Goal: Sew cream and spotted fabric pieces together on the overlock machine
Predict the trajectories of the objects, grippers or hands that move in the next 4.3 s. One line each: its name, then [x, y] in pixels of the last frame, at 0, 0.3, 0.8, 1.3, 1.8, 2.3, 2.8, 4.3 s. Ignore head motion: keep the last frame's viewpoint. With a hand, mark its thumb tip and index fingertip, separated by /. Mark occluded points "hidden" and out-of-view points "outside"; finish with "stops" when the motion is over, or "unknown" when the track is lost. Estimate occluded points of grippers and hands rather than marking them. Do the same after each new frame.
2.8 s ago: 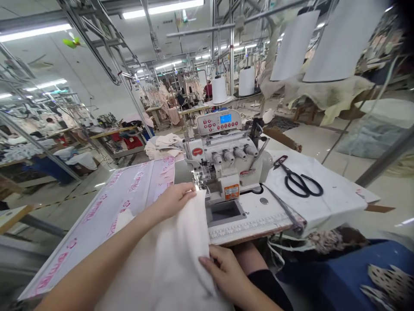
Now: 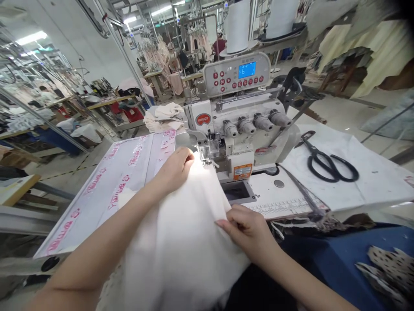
cream and spotted fabric piece: [184, 238] [181, 231] [178, 213] [162, 205] [173, 239] [186, 216] [141, 231] [160, 267]
left hand: [190, 160]/[191, 163] [188, 146]/[192, 146] [172, 162]/[164, 145] [92, 154]/[90, 140] [160, 202]/[151, 185] [153, 153]/[153, 151] unknown
right hand: [220, 220]/[236, 234] [213, 203]/[227, 215] [213, 209]/[212, 199] unknown

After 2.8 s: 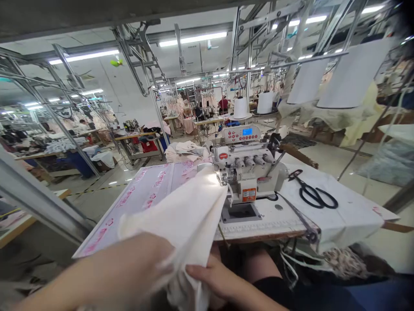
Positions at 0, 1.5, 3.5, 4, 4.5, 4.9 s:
cream and spotted fabric piece: [188, 220] [204, 240] [203, 236] [206, 245] [211, 227] [209, 217]
right hand: [191, 270]/[181, 259] outside outside unknown

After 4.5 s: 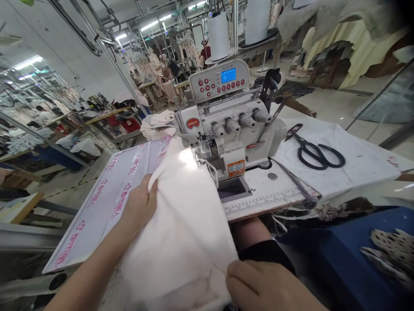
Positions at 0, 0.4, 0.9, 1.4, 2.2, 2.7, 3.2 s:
cream and spotted fabric piece: [181, 229] [179, 214] [169, 199] [164, 192] [166, 201] [162, 191] [170, 184]
left hand: [155, 182]/[157, 178] [157, 170]/[156, 165] [154, 152]/[154, 147] [155, 143]/[154, 136] [142, 214]/[146, 208] [200, 221]/[209, 200] [198, 189]/[204, 181]
right hand: [233, 282]/[237, 302] [241, 251]/[231, 262] [220, 211]/[213, 222] [211, 184]/[202, 187] [200, 236]/[193, 230] [207, 213]/[196, 215] [206, 206]/[208, 198]

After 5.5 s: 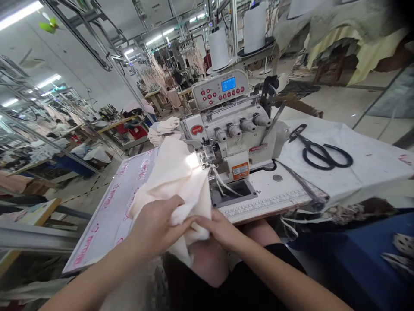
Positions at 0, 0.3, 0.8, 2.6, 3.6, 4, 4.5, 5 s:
cream and spotted fabric piece: [173, 186] [178, 186] [181, 190] [181, 216] [181, 238] [183, 239] [182, 241] [180, 238]
left hand: [191, 215]/[184, 212] [200, 220]/[206, 209] [211, 226]/[218, 212] outside outside outside outside outside
right hand: [193, 212]/[187, 211] [212, 224]/[207, 229] [217, 223]/[214, 233] unknown

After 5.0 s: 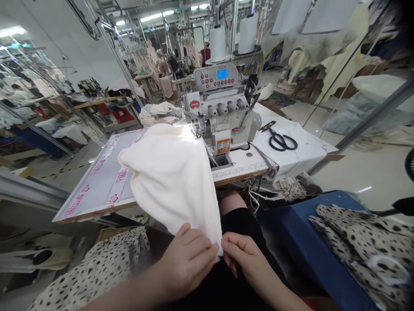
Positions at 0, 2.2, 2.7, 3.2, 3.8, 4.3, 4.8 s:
cream and spotted fabric piece: [176, 175] [173, 159] [167, 143] [165, 139] [162, 134] stops
right hand: [219, 239]/[227, 259] [215, 183]/[211, 193] [209, 161]/[204, 166] [207, 151]/[201, 152] [208, 153]/[207, 150] [207, 153]/[201, 154] [207, 153]/[199, 153]

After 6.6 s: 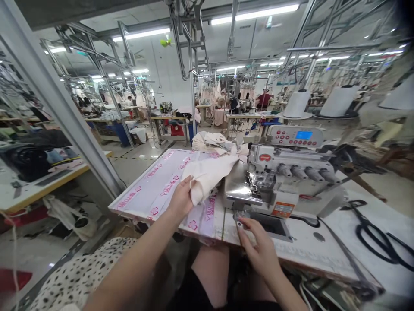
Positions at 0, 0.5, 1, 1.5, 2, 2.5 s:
cream and spotted fabric piece: [207, 171] [190, 212] [185, 217] [161, 217] [162, 232] [164, 220]
left hand: [199, 180]/[202, 175] [144, 219]/[164, 226] [196, 187]/[198, 178] [143, 200]/[150, 194] [158, 221]/[160, 208] [100, 194]/[106, 191]
right hand: [242, 229]/[239, 219] [205, 239]/[199, 218] [202, 256]/[194, 240] [181, 226]/[169, 215] [171, 231]/[172, 211] [208, 189]/[219, 185]

